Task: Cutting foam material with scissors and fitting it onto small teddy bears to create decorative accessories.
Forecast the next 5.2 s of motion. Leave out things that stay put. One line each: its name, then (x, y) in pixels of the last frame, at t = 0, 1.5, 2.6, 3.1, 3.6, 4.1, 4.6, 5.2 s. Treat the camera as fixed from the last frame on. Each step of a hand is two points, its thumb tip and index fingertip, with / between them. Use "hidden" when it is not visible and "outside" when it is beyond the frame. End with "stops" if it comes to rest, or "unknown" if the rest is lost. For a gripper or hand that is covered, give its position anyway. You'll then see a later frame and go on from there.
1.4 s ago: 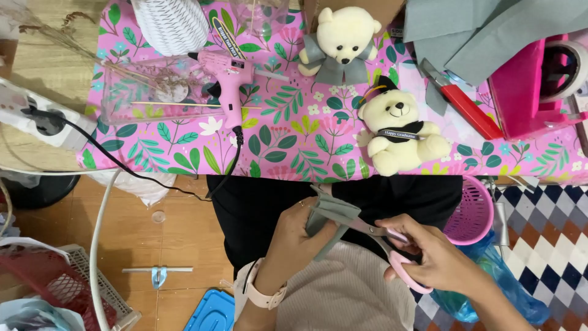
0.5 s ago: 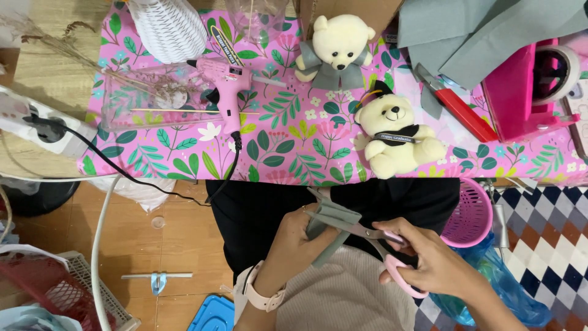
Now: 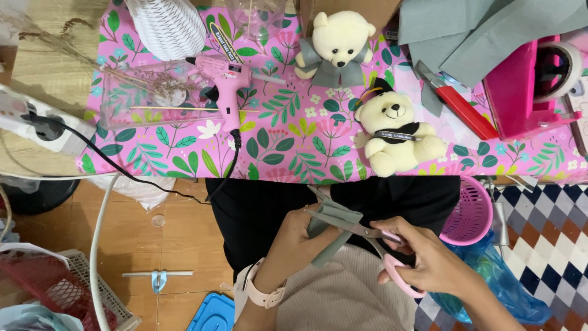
pink-handled scissors: (369, 234) (357, 233) (352, 232) (350, 230) (343, 228) (348, 231) (345, 227) (345, 225)
grey foam piece with neck hole: (332, 226) (333, 228) (328, 228) (325, 226) (319, 223) (321, 226) (325, 224) (329, 224)
left hand: (343, 224)/(352, 220) (338, 218)/(338, 224) (332, 210)/(331, 219) (330, 209)/(325, 220) (324, 205)/(321, 212) (320, 206)/(323, 211) (324, 202)/(325, 209) (327, 197)/(329, 204)
right hand: (379, 265)/(372, 228) (356, 279)/(360, 230) (347, 278)/(352, 229) (343, 271)/(351, 228) (336, 268)/(343, 225) (344, 264)/(354, 224) (336, 267)/(346, 222) (343, 265)/(338, 225)

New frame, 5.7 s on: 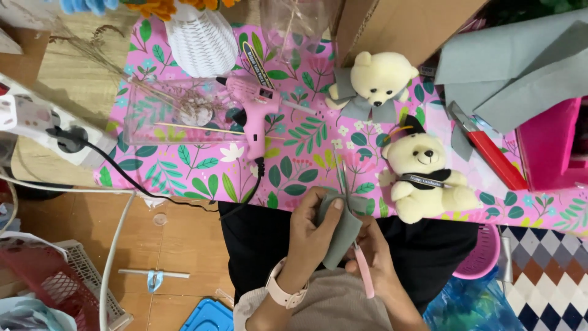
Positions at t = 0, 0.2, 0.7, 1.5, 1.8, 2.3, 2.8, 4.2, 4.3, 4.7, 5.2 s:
pink-handled scissors: (354, 234) (351, 225) (350, 222) (352, 223) (351, 220) (349, 200) (321, 167) stops
grey foam piece with neck hole: (341, 234) (339, 224) (340, 223) (342, 224) (342, 223) (307, 226) (282, 244) (371, 265) (365, 278) (372, 259) (376, 268)
small oval grey foam offcut: hidden hidden hidden hidden (383, 164) (485, 143) stops
left hand: (339, 201)/(336, 211) (335, 193)/(335, 202) (337, 191)/(334, 201) (340, 192)/(338, 201) (338, 191)/(337, 199) (300, 199)/(300, 206) (265, 209)/(278, 221) (366, 245)/(367, 243) (365, 246)/(364, 245) (341, 240)/(338, 235) (348, 250)/(345, 247)
right hand: (352, 264)/(345, 222) (349, 256)/(354, 239) (345, 255)/(350, 235) (348, 255)/(349, 234) (345, 252)/(347, 232) (356, 237)/(360, 216) (316, 204)/(332, 182) (387, 261)/(373, 222) (387, 265)/(373, 231) (414, 251)/(421, 228) (446, 264)/(418, 262)

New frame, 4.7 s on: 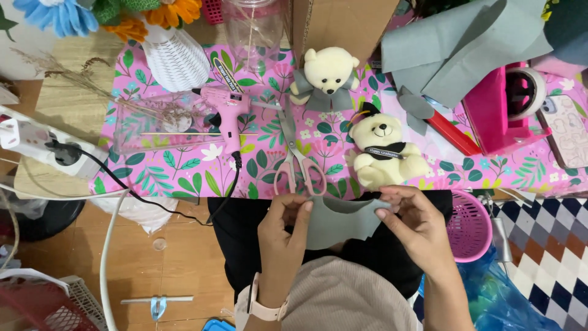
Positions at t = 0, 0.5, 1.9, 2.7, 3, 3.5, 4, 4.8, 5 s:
grey foam piece with neck hole: (342, 222) (347, 230) (338, 190) (396, 229) (405, 242) (387, 263) (397, 260) (385, 213) (388, 214)
cream teddy bear with black sash: (384, 150) (384, 150) (390, 154) (386, 199) (375, 220) (381, 249) (383, 221) (350, 201) (349, 201)
left hand: (308, 205)/(308, 204) (317, 214)/(315, 214) (289, 204)/(301, 205) (357, 223)/(363, 209) (370, 236)/(376, 206) (378, 259)/(400, 244) (381, 230)/(378, 198) (355, 212)/(338, 200) (346, 205)/(334, 189)
right hand: (381, 214)/(383, 192) (407, 218)/(387, 224) (393, 164)/(413, 140) (419, 235)/(426, 212) (421, 241)/(415, 220) (404, 255)/(391, 244) (416, 234)/(418, 214) (390, 228)/(390, 221) (397, 228)/(395, 229)

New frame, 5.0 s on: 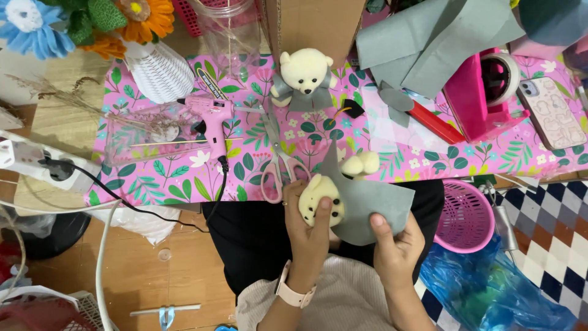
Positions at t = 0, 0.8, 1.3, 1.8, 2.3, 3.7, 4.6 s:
grey foam piece with neck hole: (367, 204) (367, 221) (348, 244) (362, 223) (358, 219) (353, 221) (352, 224)
cream teddy bear with black sash: (331, 195) (327, 205) (337, 210) (368, 193) (368, 185) (360, 194) (358, 195)
left hand: (324, 198)/(314, 184) (331, 203)/(319, 178) (345, 201)/(326, 168) (342, 218)/(327, 180) (328, 218)/(321, 202) (334, 213)/(331, 196) (334, 215)/(333, 196)
right hand: (378, 217)/(378, 219) (406, 208)/(406, 193) (365, 227)/(362, 212) (393, 209)/(402, 201) (390, 207)/(398, 201) (378, 209)/(391, 196) (369, 214)/(387, 166)

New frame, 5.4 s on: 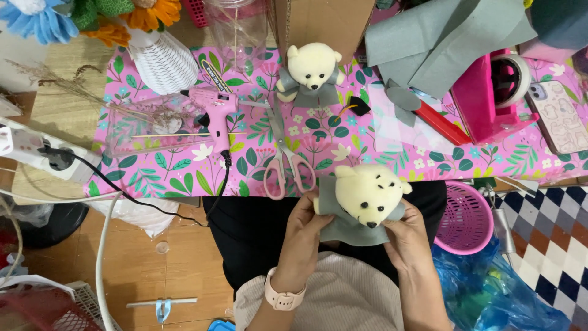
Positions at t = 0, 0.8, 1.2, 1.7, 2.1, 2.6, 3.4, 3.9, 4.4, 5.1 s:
grey foam piece with neck hole: (355, 226) (358, 227) (353, 215) (301, 204) (288, 200) (313, 192) (354, 215) (358, 232) (334, 190) (365, 196)
cream teddy bear with black sash: (367, 200) (372, 198) (357, 189) (289, 176) (280, 174) (306, 166) (377, 202) (374, 205) (373, 226) (385, 245)
left hand: (333, 213)/(327, 209) (339, 220)/(336, 212) (328, 209)/(332, 199) (271, 201)/(267, 181) (259, 199)/(259, 185) (287, 194)/(284, 179) (362, 243)/(349, 180) (339, 208)/(351, 194) (342, 218)/(344, 215) (364, 257)/(353, 207)
right hand: (377, 218)/(376, 200) (383, 221)/(385, 203) (376, 207)/(377, 199) (320, 104)/(325, 39) (320, 73)/(317, 19) (346, 89)/(353, 31) (398, 210)/(403, 211) (399, 219)/(404, 211) (396, 237)/(379, 209) (393, 243)/(392, 210)

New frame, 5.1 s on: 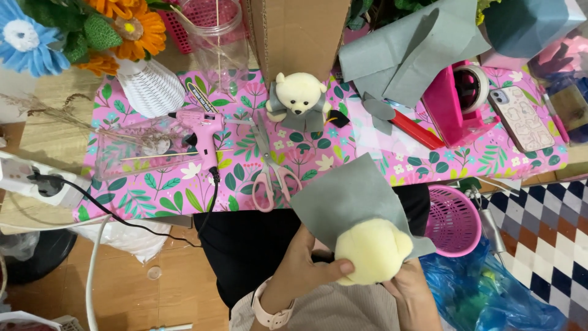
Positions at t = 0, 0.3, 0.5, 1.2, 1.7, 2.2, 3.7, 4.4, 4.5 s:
grey foam piece with neck hole: (349, 204) (349, 202) (347, 193) (371, 185) (367, 176) (315, 195) (338, 184) (343, 172) (341, 168)
cream teddy bear with black sash: (371, 250) (378, 230) (381, 218) (374, 203) (360, 172) (358, 170) (330, 114) stops
long grey foam strip: (424, 63) (424, 63) (424, 63) (424, 63) (424, 63) (424, 63) (423, 62) (443, 62) (443, 62)
left hand: (351, 262)/(338, 216) (366, 247)/(359, 207) (368, 236)/(358, 200) (381, 242)/(361, 167) (379, 200)/(337, 144) (317, 198)/(306, 177) (291, 178)/(318, 165) (332, 178)/(349, 178) (332, 176)/(348, 178)
right hand: (379, 248)/(377, 217) (378, 233)/(385, 215) (387, 220)/(392, 210) (395, 205)/(398, 203) (386, 207)/(387, 205) (372, 189)/(354, 165) (444, 44)/(457, 21) (506, 29)/(506, 18) (484, 21)/(489, 18)

